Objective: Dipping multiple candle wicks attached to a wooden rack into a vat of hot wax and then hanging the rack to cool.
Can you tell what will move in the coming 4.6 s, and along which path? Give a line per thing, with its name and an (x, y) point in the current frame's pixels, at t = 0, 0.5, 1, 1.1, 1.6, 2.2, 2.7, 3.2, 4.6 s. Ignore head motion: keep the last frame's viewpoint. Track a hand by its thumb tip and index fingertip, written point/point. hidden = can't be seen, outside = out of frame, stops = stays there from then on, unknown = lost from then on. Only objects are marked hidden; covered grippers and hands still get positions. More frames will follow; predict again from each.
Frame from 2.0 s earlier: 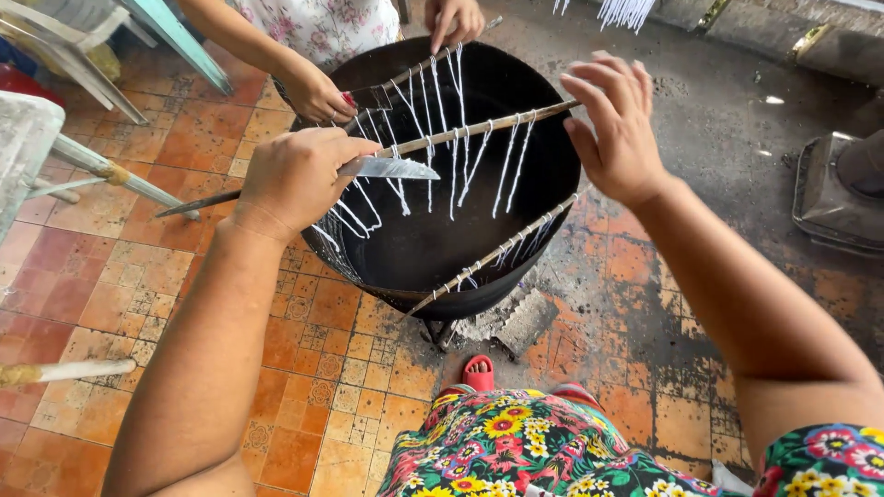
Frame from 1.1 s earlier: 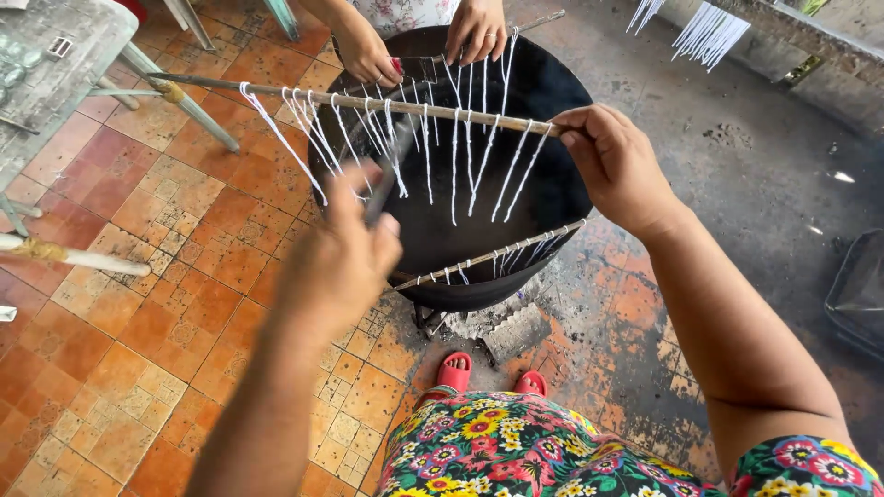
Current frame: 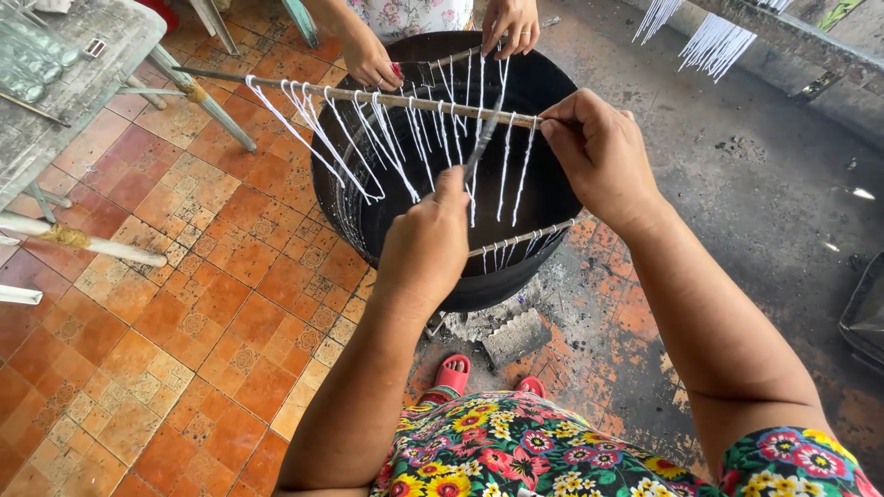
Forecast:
wooden stick with hanging white wicks: (376, 98) (352, 94) (343, 92) (342, 84) (324, 39) (395, 119) (403, 143) (405, 149) (415, 146)
metal knife: (477, 149) (423, 142) (415, 145) (425, 159) (453, 223) (416, 171) (444, 173) (397, 183) (422, 181)
left hand: (463, 198)/(461, 178) (414, 193)/(411, 167) (404, 197)/(406, 181) (414, 208)/(415, 194) (436, 250)/(442, 252) (395, 232)/(397, 179) (421, 231)/(427, 183) (381, 239)/(380, 197) (405, 234)/(406, 195)
right hand: (548, 124)/(549, 129) (539, 120)/(537, 125) (537, 123)/(534, 122) (541, 119)/(533, 117) (541, 78)/(547, 90) (559, 135)/(555, 134) (552, 153)/(549, 151) (551, 159)/(552, 158) (560, 155)/(559, 155)

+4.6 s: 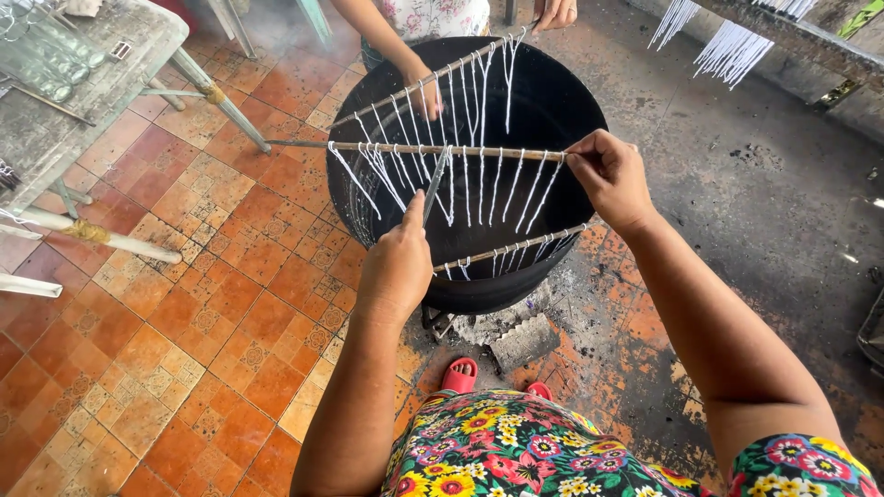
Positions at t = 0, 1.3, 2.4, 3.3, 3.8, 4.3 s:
wooden stick with hanging white wicks: (428, 149) (431, 151) (409, 106) (422, 92) (423, 79) (450, 109)
metal knife: (435, 184) (436, 179) (444, 231) (410, 192) (444, 200) (425, 211)
left hand: (418, 236)/(419, 198) (418, 235)/(420, 194) (419, 270)/(433, 235) (447, 180)/(446, 164) (466, 216)/(463, 214) (437, 224)/(436, 229)
right hand: (572, 160)/(571, 160) (576, 164)/(573, 163) (606, 116)/(609, 121) (637, 111)/(639, 120) (649, 106)/(649, 115) (628, 124)/(629, 119)

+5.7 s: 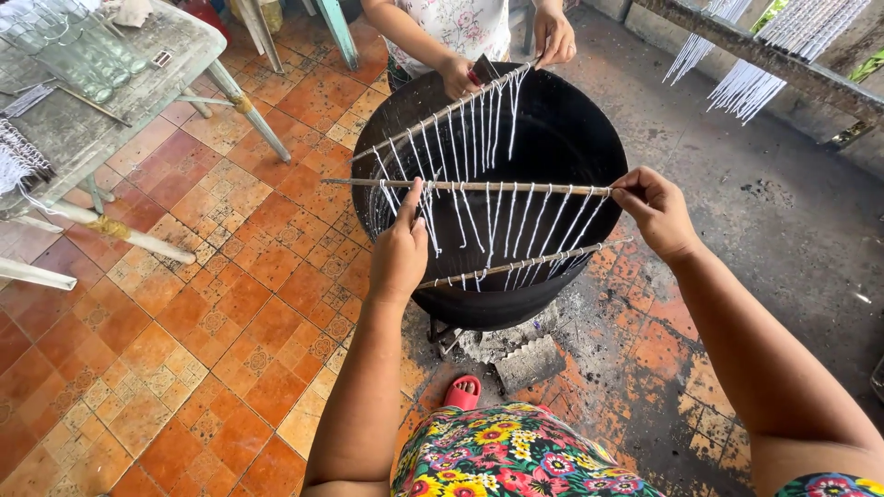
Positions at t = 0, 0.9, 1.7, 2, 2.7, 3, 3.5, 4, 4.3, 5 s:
wooden stick with hanging white wicks: (472, 186) (476, 190) (479, 191) (478, 192) (479, 191) (481, 192) (479, 190) (482, 190) (483, 188) (489, 178)
metal knife: (417, 210) (422, 207) (365, 193) (367, 193) (372, 195) (366, 195) (379, 198) (370, 198) (374, 197) (384, 212)
left hand: (419, 224)/(417, 179) (426, 229)/(424, 187) (381, 218)/(383, 186) (377, 220)/(378, 188) (385, 222)/(388, 190) (378, 224)/(378, 192) (380, 232)/(386, 224) (372, 229)/(376, 221) (376, 227)/(380, 219) (377, 246)/(381, 238)

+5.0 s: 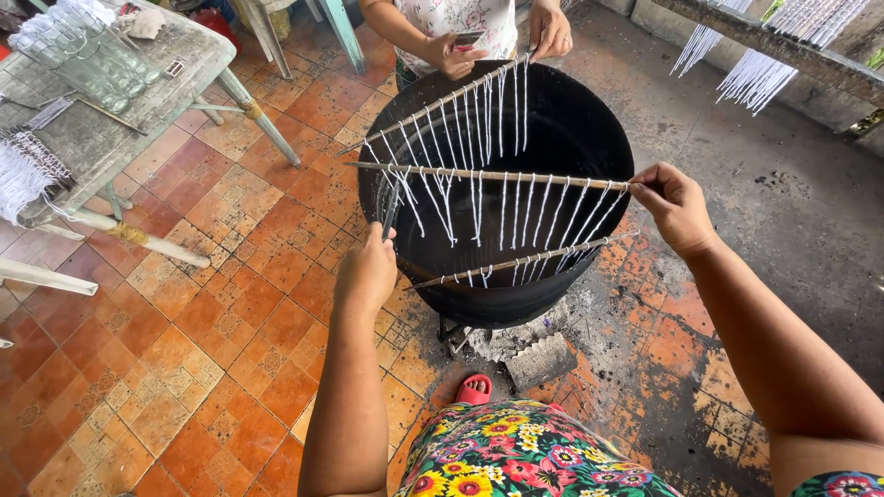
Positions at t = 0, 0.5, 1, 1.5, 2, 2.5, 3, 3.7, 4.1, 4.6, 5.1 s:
wooden stick with hanging white wicks: (493, 175) (496, 169) (578, 156) (672, 331) (645, 354) (616, 346) (614, 348) (612, 350) (614, 351) (611, 349) (628, 343)
metal knife: (389, 211) (399, 194) (442, 186) (575, 299) (565, 343) (533, 334) (514, 345) (518, 355) (527, 335) (497, 387) (526, 344)
left hand: (383, 244)/(386, 237) (393, 221)/(396, 217) (432, 222)/(434, 222) (558, 328)/(558, 319) (546, 361)/(546, 354) (529, 357)/(525, 354) (518, 361)/(513, 360) (504, 383)/(508, 363) (510, 360)/(520, 338) (479, 396)/(489, 384) (505, 385)/(514, 344)
right hand: (633, 187)/(632, 183) (642, 180)/(641, 178) (811, 189)/(809, 181) outside (792, 432)/(786, 430) (748, 426)/(741, 423) (752, 429)/(747, 427) (748, 433)/(743, 432) (749, 434)/(748, 435) (743, 432)/(743, 433) (768, 434)/(758, 429)

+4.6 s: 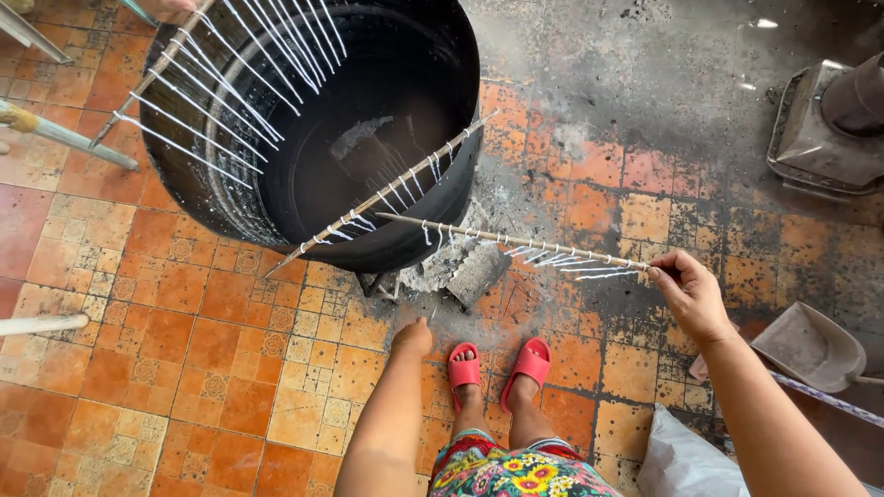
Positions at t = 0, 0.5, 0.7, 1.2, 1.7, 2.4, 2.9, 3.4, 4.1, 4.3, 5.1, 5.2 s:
wooden stick with hanging white wicks: (515, 240) (528, 228) (539, 218) (575, 197) (581, 195) (588, 189) (564, 216) (540, 232) (540, 234) (540, 232) (548, 223) (547, 224)
metal knife: (430, 319) (417, 276) (447, 235) (498, 225) (483, 261) (442, 239) (446, 196) (535, 259) (504, 249) (502, 249) (433, 256) (441, 262)
left hand: (413, 336)/(422, 319) (410, 327)/(406, 281) (444, 291)/(444, 247) (467, 289)/(482, 222) (454, 306)/(479, 251) (441, 286)/(447, 248) (453, 243)/(477, 218) (505, 280)/(536, 240) (476, 271)/(504, 224) (481, 272)/(505, 223) (459, 268)/(475, 258) (469, 267)/(479, 250)
right hand: (650, 271)/(651, 272) (671, 265)/(662, 263) (700, 269)/(692, 271) (763, 274)/(751, 273) (788, 288)/(773, 282) (788, 288)/(775, 285) (752, 295)/(736, 290) (718, 301)/(704, 299) (715, 302)/(701, 300) (717, 302)/(701, 299) (741, 300)/(722, 296) (745, 302)/(725, 299)

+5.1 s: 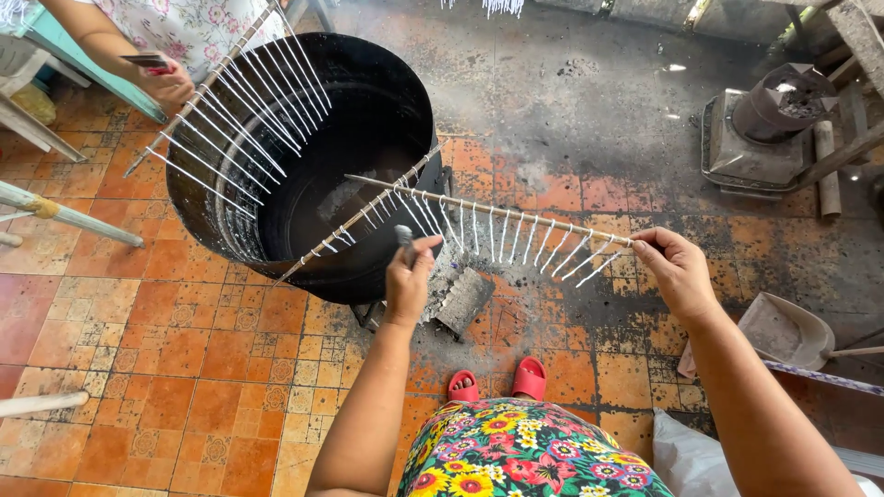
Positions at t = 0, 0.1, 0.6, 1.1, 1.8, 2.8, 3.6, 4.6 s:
wooden stick with hanging white wicks: (492, 210) (491, 211) (483, 200) (516, 192) (516, 220) (553, 204) (712, 109) outside
metal knife: (406, 244) (414, 249) (426, 252) (414, 277) (415, 223) (446, 246) (607, 201) (638, 85)
left hand: (428, 252)/(439, 242) (436, 251)/(442, 236) (444, 248)/(444, 248) (427, 289)/(429, 295) (418, 228)/(423, 197) (473, 259)/(475, 256) (635, 203)/(634, 202) (655, 81)/(650, 81)
right hand: (640, 241)/(629, 243) (642, 241)/(630, 244) (646, 241)/(637, 240) (665, 233)/(658, 236) (652, 253)/(648, 259) (696, 264)/(688, 266) outside/(879, 167) outside

